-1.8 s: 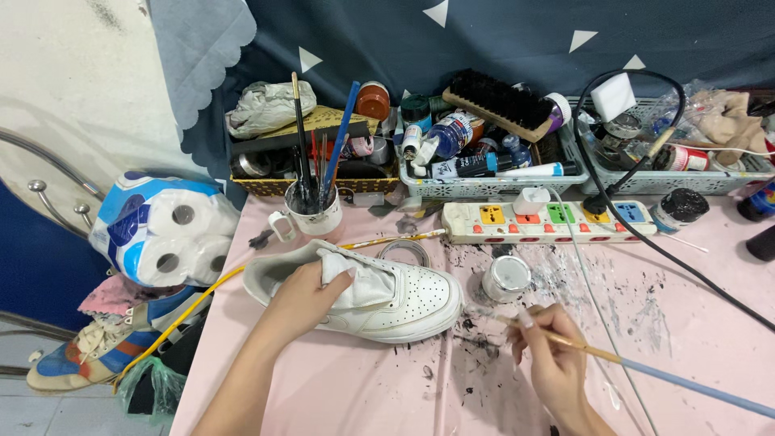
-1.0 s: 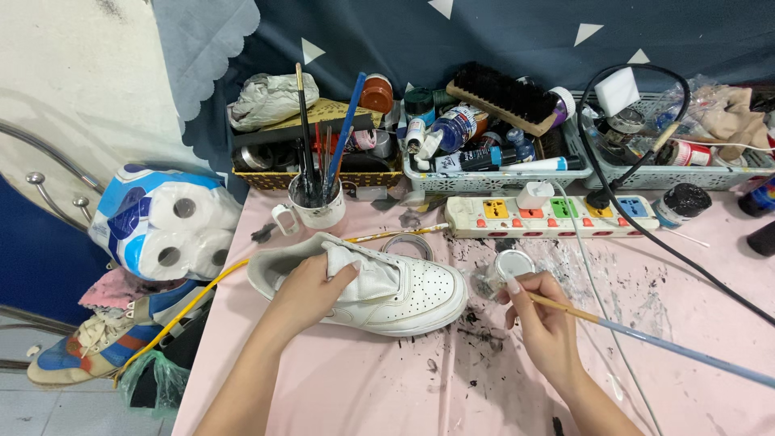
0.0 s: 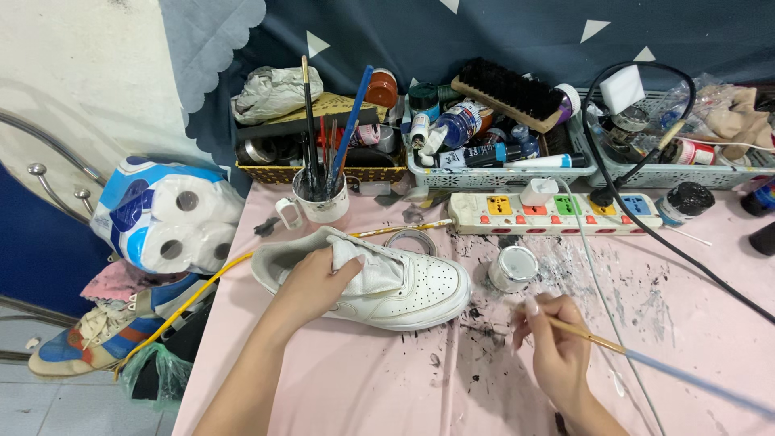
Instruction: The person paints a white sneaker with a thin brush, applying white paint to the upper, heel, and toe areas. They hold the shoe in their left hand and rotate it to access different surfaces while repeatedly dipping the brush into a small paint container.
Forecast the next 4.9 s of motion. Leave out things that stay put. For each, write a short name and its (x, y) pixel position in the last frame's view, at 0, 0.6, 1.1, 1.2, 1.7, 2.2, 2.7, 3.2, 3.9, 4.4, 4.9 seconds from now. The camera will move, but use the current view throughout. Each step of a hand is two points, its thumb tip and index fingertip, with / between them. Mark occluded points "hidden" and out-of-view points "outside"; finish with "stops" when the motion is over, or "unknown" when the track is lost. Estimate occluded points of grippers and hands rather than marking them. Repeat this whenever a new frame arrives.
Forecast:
thin paintbrush with wooden and blue handle: (627, 352) (621, 359) (626, 365) (623, 373) (614, 377) (603, 389) (547, 413) (552, 408) (599, 382) (595, 396) (616, 392)
right hand: (533, 311)/(530, 319) (534, 307)/(531, 314) (543, 317)/(540, 325) (535, 320)/(533, 330) (539, 325)/(537, 334) (514, 337)/(511, 347) (477, 362)/(484, 368) (500, 349)/(501, 356) (533, 326)/(538, 333) (514, 339)/(516, 349) (522, 342)/(522, 352)

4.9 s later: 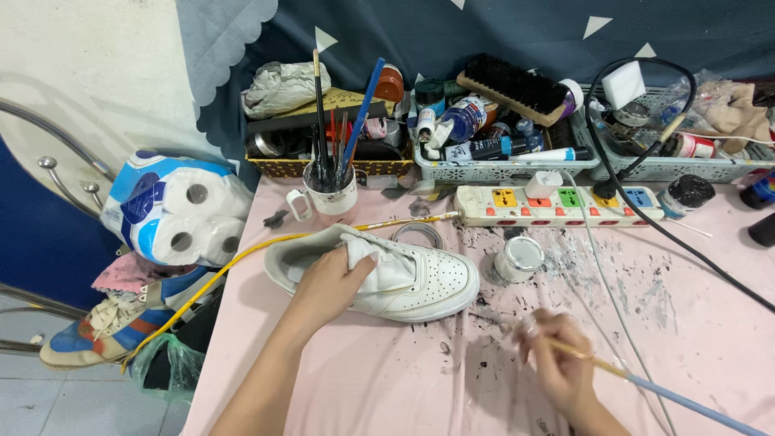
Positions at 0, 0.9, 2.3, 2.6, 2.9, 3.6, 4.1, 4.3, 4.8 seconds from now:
white sneaker: (377, 275) (379, 272) (391, 270) (401, 268) (406, 266) (392, 269) (395, 274) stops
thin paintbrush with wooden and blue handle: (621, 373) (587, 369) (516, 403) (545, 395) (654, 375) (583, 385) (608, 357) (567, 383) (634, 371)
left hand: (373, 257)/(365, 262) (371, 247)/(367, 250) (364, 241)/(370, 251) (362, 240)/(376, 242) (361, 246)/(375, 244) (334, 273)/(349, 265) (330, 271)/(348, 262) (327, 272)/(347, 264) (327, 291)/(345, 282)
right hand: (529, 327)/(530, 338) (521, 316)/(527, 324) (485, 357)/(491, 365) (534, 369)/(536, 373) (648, 343)/(649, 356) (560, 345)/(566, 354) (585, 320)/(596, 328) (556, 356)/(562, 366) (613, 336)/(626, 347)

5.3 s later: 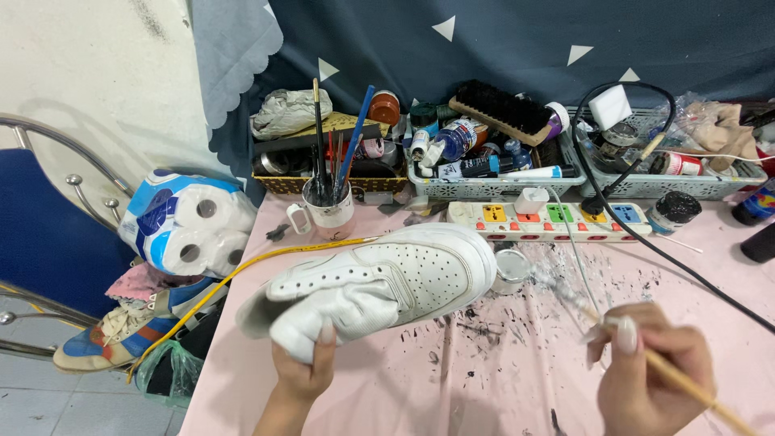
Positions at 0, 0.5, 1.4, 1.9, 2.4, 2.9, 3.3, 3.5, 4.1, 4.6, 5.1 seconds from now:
white sneaker: (369, 285) (365, 301) (373, 302) (379, 303) (380, 304) (371, 292) (378, 288) (382, 291) (384, 307) stops
thin paintbrush with wooden and blue handle: (654, 360) (624, 284) (591, 256) (601, 239) (594, 236) (650, 278) (630, 292) (645, 328) (654, 355) stops
left hand: (326, 324)/(326, 308) (348, 353)/(343, 340) (352, 350)/(351, 335) (362, 353)/(355, 345) (368, 349)/(358, 341) (357, 323)/(346, 313) (360, 291)/(353, 291) (363, 284)/(356, 291) (384, 281)/(363, 245) (410, 320)/(399, 272) (403, 304)/(401, 270)
right hand: (623, 326)/(632, 336) (565, 267)/(568, 272) (477, 255)/(487, 255) (505, 247)/(514, 255) (491, 255)/(498, 257) (578, 268)/(579, 272) (544, 259)/(547, 266) (548, 280)/(552, 288) (589, 314)/(592, 329) (577, 312)/(580, 320) (576, 316)/(578, 323)

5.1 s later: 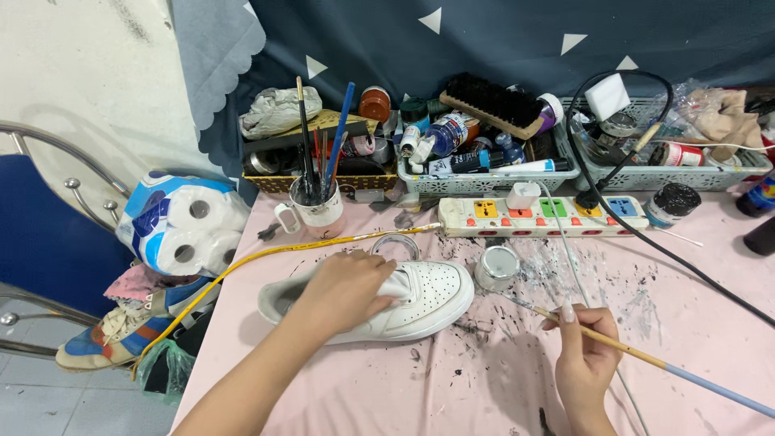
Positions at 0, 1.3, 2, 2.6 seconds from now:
thin paintbrush with wooden and blue handle: (644, 357) (582, 364) (534, 373) (545, 370)
left hand: (391, 303)/(389, 269) (385, 277)/(391, 252) stops
right hand: (567, 314)/(570, 320) (526, 314)/(530, 328) (508, 327)/(514, 344) (515, 330)/(519, 344)

